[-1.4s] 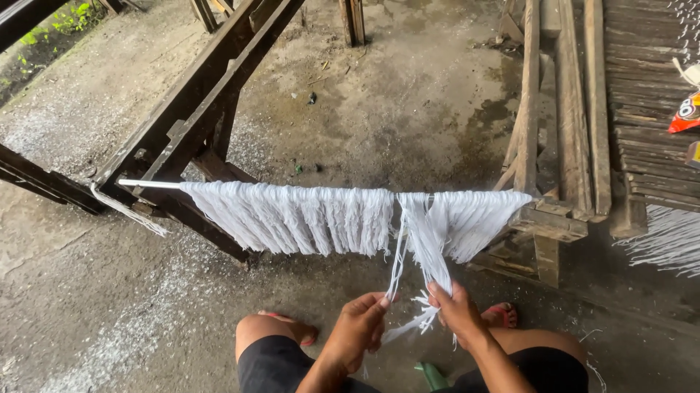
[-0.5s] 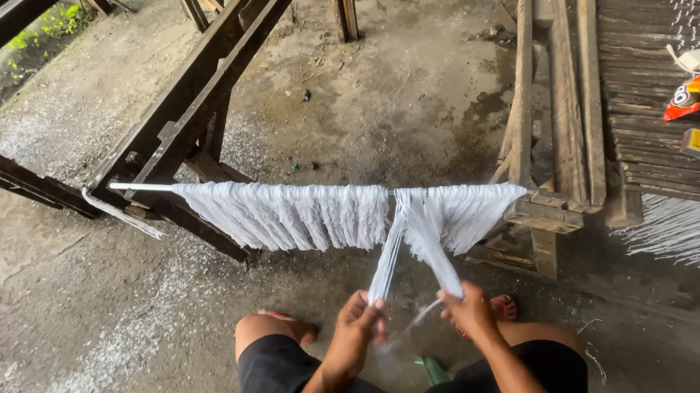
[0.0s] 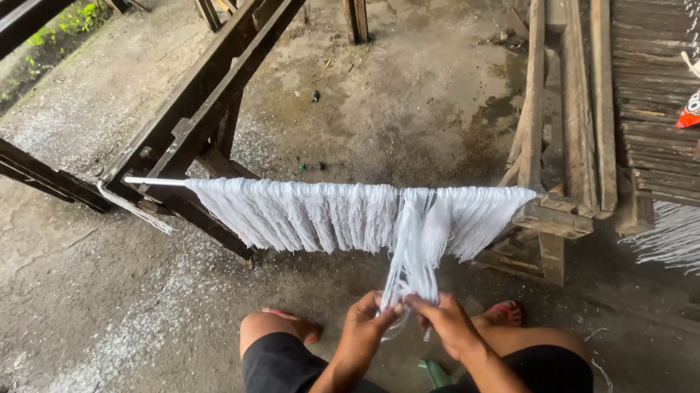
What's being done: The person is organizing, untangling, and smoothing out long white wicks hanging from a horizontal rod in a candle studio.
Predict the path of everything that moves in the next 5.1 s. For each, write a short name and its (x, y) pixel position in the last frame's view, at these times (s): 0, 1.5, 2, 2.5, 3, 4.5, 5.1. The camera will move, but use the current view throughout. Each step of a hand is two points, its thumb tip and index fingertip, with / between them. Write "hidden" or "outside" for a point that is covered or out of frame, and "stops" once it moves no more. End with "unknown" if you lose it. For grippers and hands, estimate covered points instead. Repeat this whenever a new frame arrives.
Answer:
bunch of long white wicks: (412, 253) (410, 255) (415, 256) (414, 258) (411, 257) (410, 225) (415, 232)
left hand: (399, 306)/(393, 312) (393, 315)/(404, 326) (384, 314)/(383, 319) (384, 313)/(383, 322) (387, 324)/(385, 333) (375, 198)/(380, 186) (387, 194)/(387, 183)
right hand: (408, 300)/(410, 309) (391, 307)/(397, 323) (401, 307)/(390, 308) (394, 313)/(399, 329) (392, 314)/(389, 322) (437, 202)/(429, 203) (435, 207)/(433, 212)

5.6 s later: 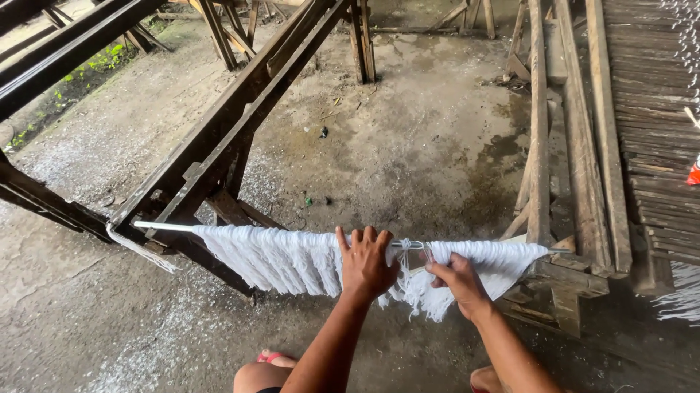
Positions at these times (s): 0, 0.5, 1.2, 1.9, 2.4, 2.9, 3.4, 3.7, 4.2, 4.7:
bunch of long white wicks: (427, 286) (438, 282) (451, 302) (456, 312) (440, 318) (447, 320) (439, 311) (438, 316) (428, 290) (431, 313)
left hand: (398, 256)/(389, 240) (382, 258)/(388, 237) (400, 338)/(405, 335) (394, 339)/(394, 345) (440, 354)/(439, 356) (429, 343)/(443, 332) (426, 344)/(426, 353) (423, 347)/(434, 364) (419, 323)/(426, 332) (436, 349)/(426, 348)
right hand: (424, 265)/(437, 270) (433, 300)/(426, 309) (449, 364)/(449, 386) (464, 379)/(450, 381) (451, 358)/(447, 349) (480, 348)/(476, 361) (464, 344)/(462, 354) (447, 361)/(431, 363) (466, 316)/(461, 323) (419, 382)/outside

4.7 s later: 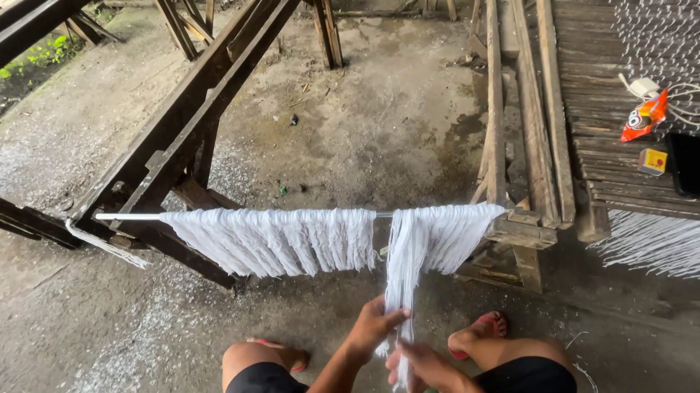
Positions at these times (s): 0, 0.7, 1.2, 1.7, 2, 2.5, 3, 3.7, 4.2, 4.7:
bunch of long white wicks: (402, 278) (396, 274) (400, 275) (403, 278) (397, 278) (399, 258) (399, 279) (405, 267) (392, 278) (400, 279)
left hand: (408, 309)/(399, 310) (397, 309)/(397, 309) (402, 309)/(399, 320) (414, 316)/(415, 325) (408, 323)/(401, 333) (372, 305)/(378, 309) (386, 320)/(392, 319) (379, 310)/(381, 314) (380, 326)/(386, 322) (390, 319)/(397, 319)
right hand: (395, 343)/(389, 369) (423, 317)/(413, 312) (428, 322)/(421, 322) (411, 334)/(409, 330) (443, 311)/(446, 316) (419, 306)/(422, 313) (399, 322)/(393, 320) (435, 294)/(433, 294) (404, 314)/(395, 306) (398, 319)/(402, 327)

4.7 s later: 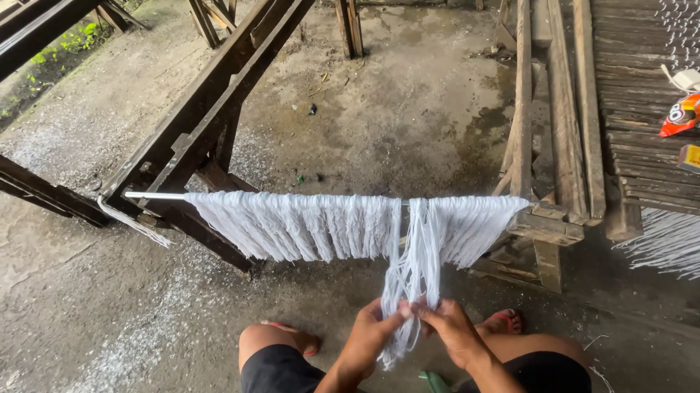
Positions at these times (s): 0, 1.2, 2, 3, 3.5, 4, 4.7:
bunch of long white wicks: (416, 267) (418, 257) (407, 251) (419, 259) (429, 253) (423, 264) (427, 263)
left hand: (405, 306)/(412, 307) (383, 298)/(392, 301) (396, 297)/(401, 308) (382, 318)/(392, 325) (366, 321)/(375, 317) (417, 307)/(416, 316) (408, 314)/(412, 312)
right hand: (413, 308)/(415, 315) (433, 304)/(422, 313) (430, 280)/(431, 286) (416, 312)/(405, 310) (445, 306)/(432, 309) (418, 325)/(410, 320) (428, 321)/(419, 313)

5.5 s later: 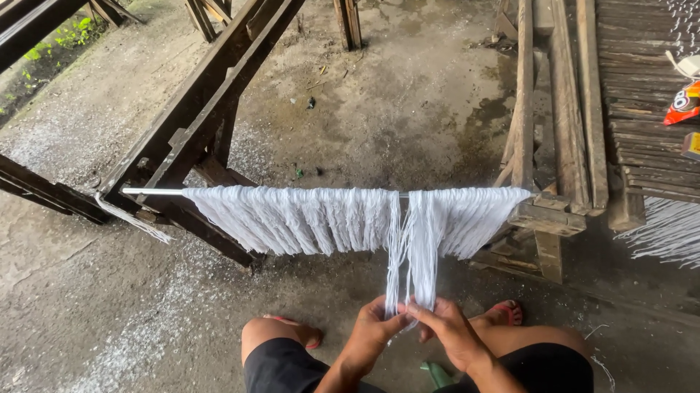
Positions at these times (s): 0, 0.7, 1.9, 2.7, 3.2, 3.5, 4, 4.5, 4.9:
left hand: (416, 312)/(416, 313) (383, 305)/(401, 316) (385, 318)/(387, 328) (386, 300)/(385, 304) (406, 298)/(401, 303) (392, 301)/(391, 312) (399, 309)/(399, 315) (391, 311)/(391, 319) (400, 316)/(401, 336)
right hand: (407, 307)/(399, 306) (428, 311)/(417, 316) (439, 302)/(433, 305) (410, 301)/(407, 313) (402, 303)/(403, 315) (438, 291)/(434, 291) (399, 301)/(400, 314) (430, 299)/(428, 301) (402, 306)/(415, 323)

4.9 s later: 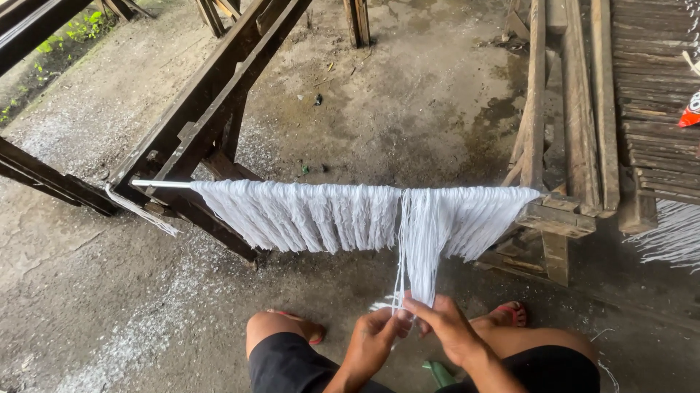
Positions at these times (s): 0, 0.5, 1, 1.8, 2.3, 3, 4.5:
bunch of long white wicks: (421, 249) (439, 240) (433, 244) (441, 228) (415, 224) (424, 239) (428, 255)
left hand: (405, 312)/(405, 333) (386, 315)/(396, 308) (391, 323)/(394, 344) (376, 266)/(377, 253) (370, 198)/(380, 187) (391, 211)/(381, 184) (408, 275)/(401, 271)
right hand: (407, 303)/(419, 321) (446, 288)/(448, 291) (429, 296)/(430, 297) (460, 296)/(473, 285) (413, 201)/(412, 192) (407, 269)/(398, 277) (428, 325)/(418, 338)

